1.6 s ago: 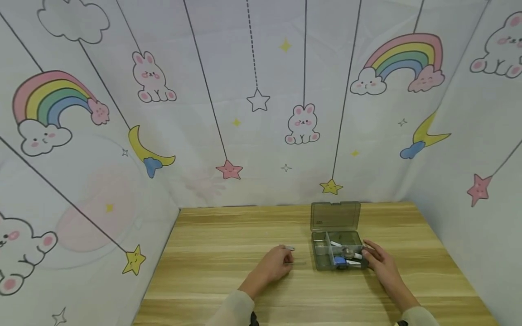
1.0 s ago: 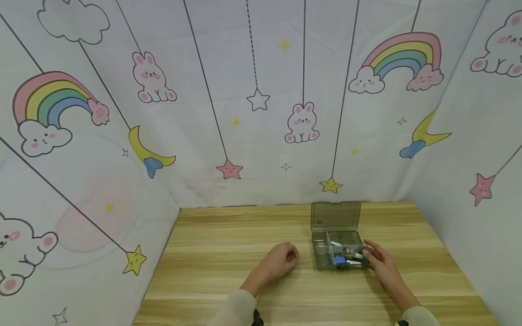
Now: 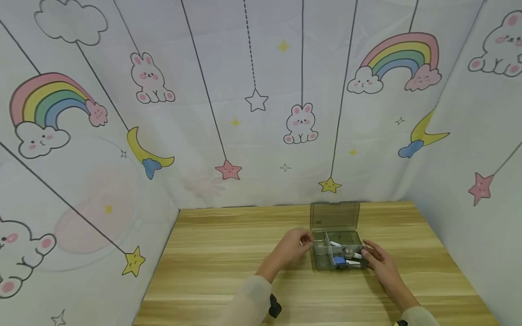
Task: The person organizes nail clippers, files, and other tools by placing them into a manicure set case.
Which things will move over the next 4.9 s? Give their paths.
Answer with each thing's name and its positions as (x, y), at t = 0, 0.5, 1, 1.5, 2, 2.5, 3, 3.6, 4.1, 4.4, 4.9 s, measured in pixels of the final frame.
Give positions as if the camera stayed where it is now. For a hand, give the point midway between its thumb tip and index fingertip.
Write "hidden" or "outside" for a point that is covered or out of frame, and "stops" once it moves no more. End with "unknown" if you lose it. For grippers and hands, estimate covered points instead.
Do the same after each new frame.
thin metal manicure stick: (319, 241) (334, 236) (344, 237) (350, 239) (351, 239) (350, 241) hidden hidden hidden hidden hidden
left hand: (308, 242) (321, 239) (331, 238) (337, 240) (338, 240) (337, 241) (326, 242) (303, 240) (287, 242) (283, 244) (280, 247)

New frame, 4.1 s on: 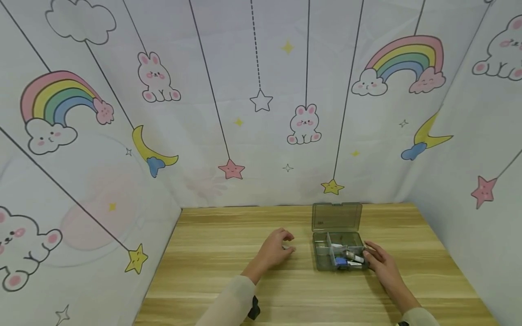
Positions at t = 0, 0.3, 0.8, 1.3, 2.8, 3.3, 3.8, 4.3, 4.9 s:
small silver nail clipper: (286, 247) (288, 248) (288, 249) (290, 250) (321, 251) (326, 255) (325, 254) (325, 260) (325, 260)
left hand: (289, 242) (285, 245) (282, 247) (284, 249) (313, 250) (318, 253) (318, 252) (316, 251) (291, 243)

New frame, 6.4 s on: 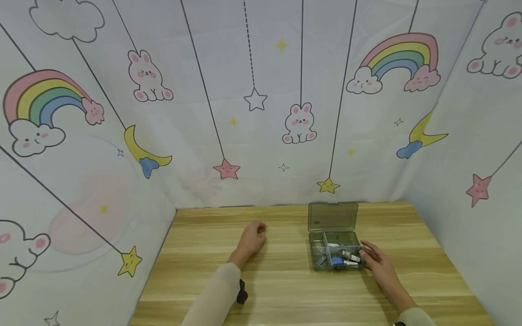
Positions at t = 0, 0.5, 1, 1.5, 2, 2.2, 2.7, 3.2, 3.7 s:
tiny thin metal pin: hidden (267, 234) (274, 235) (293, 235) (308, 234) (312, 234) (317, 234) (319, 234) (321, 235)
left hand: (261, 231) (261, 233) (268, 235) (286, 235) (300, 236) (304, 236) (310, 236) stops

